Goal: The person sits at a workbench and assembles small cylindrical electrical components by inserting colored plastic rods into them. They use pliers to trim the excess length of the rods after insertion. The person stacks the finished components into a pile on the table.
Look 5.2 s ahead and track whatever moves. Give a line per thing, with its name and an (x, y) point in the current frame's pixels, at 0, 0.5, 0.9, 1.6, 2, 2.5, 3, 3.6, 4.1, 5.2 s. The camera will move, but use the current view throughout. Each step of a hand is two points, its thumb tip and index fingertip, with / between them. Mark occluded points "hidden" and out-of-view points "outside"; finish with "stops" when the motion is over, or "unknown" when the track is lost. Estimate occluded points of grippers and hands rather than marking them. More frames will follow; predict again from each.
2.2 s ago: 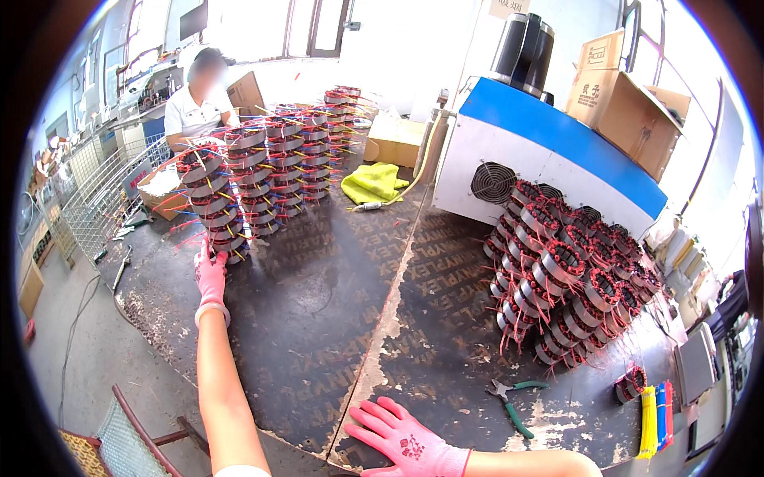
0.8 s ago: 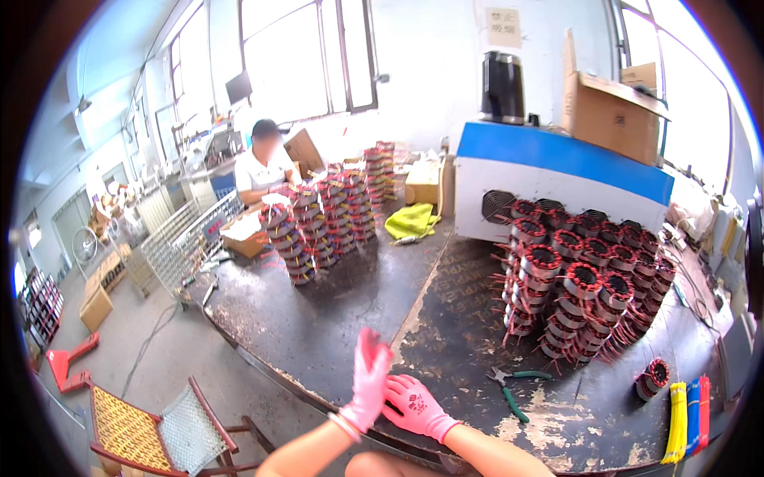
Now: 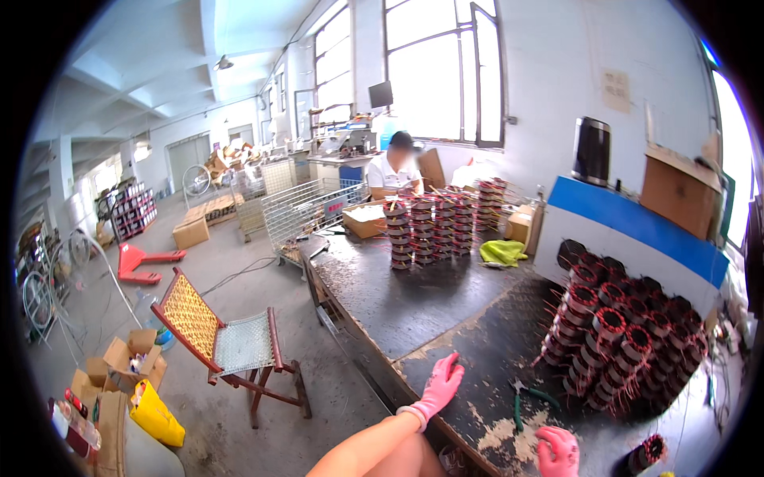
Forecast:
ring stator with red windings: (651, 450) (651, 450) (651, 450) (651, 450) (651, 450) (651, 450) (651, 450) (651, 450) (651, 450) (599, 462)
left hand: (462, 370)/(456, 354) (439, 363)/(438, 349) (441, 363)/(441, 350) (443, 364)/(444, 353) (443, 364)/(444, 353) (444, 365)/(445, 353) (444, 365)/(446, 354) (446, 365)/(447, 354) (445, 364)/(446, 353) (469, 383)/(475, 363)
right hand: (534, 447)/(536, 435) outside outside outside outside outside outside outside outside outside/(591, 476)

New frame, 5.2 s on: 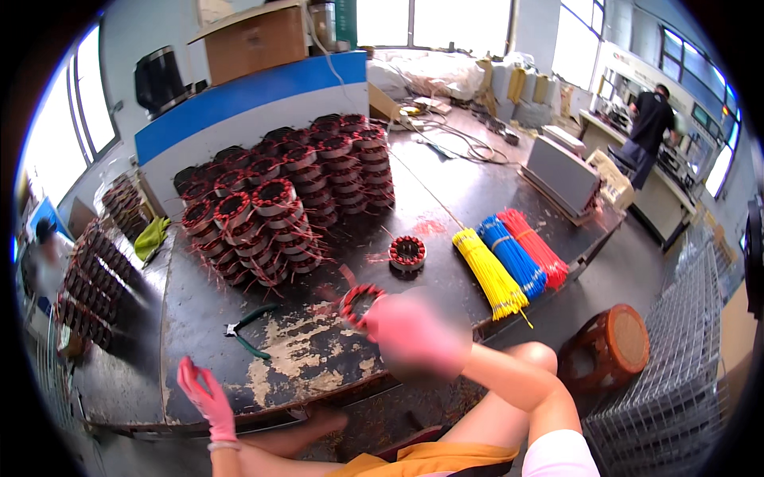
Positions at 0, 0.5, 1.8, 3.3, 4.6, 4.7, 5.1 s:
ring stator with red windings: (363, 306) (319, 357) (287, 363) (332, 361) (340, 375) stops
single yellow lead wire: hidden hidden hidden (292, 398) (314, 367) stops
left hand: (207, 373)/(189, 358) (339, 383)/(331, 359) (306, 386)/(295, 361) (349, 395)/(349, 382) (340, 355)/(342, 342) stops
right hand: (378, 332)/(376, 319) (424, 325)/(443, 290) (357, 311)/(360, 285) (360, 387)/(368, 383) (341, 348)/(343, 354) (342, 347)/(342, 351) (369, 366)/(363, 361)

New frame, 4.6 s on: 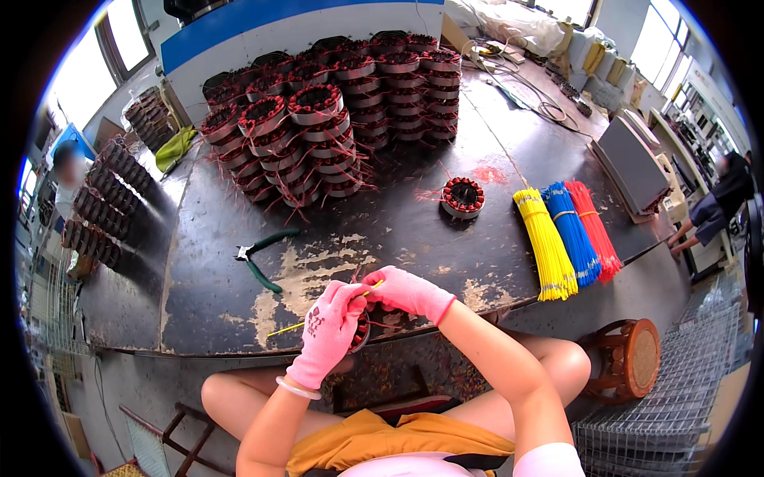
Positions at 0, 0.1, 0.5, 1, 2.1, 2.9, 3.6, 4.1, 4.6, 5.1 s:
left hand: (357, 304)/(362, 289) (357, 305)/(363, 290) (358, 310)/(365, 294) (365, 316)/(368, 307) (372, 316)/(373, 311) (371, 320)/(371, 313) (372, 320)/(373, 315) (371, 320)/(374, 313) (373, 323)/(374, 316) (382, 328)/(384, 322)
right hand: (360, 294)/(361, 300) (361, 292)/(359, 297) (388, 323)/(382, 315) (389, 304)/(384, 300) (385, 317)/(382, 303) (388, 310)/(391, 296) (384, 314)/(387, 311) (389, 310)/(387, 316) (387, 310)/(392, 325) (437, 322)/(446, 330)

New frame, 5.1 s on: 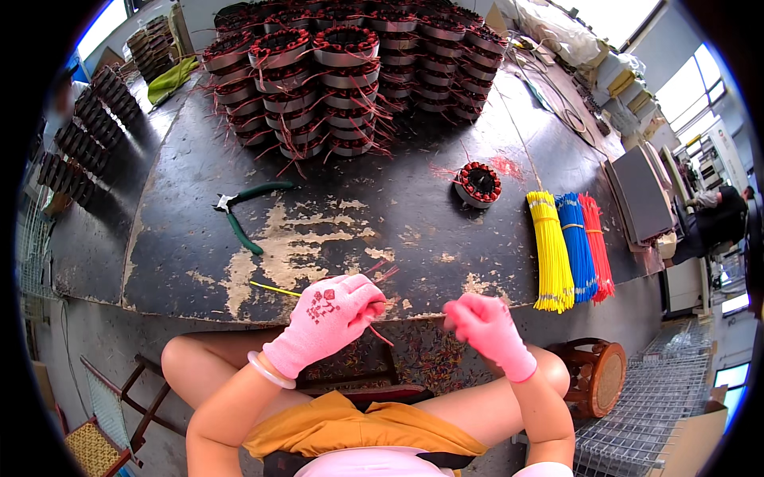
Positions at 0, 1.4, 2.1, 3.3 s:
left hand: (375, 311)/(379, 305) (368, 304)/(372, 299) (337, 286)/(348, 275) (343, 279)/(341, 257)
right hand: (434, 313)/(440, 322) (404, 300)/(408, 289) (368, 292)/(378, 298) (578, 276)/(582, 282)

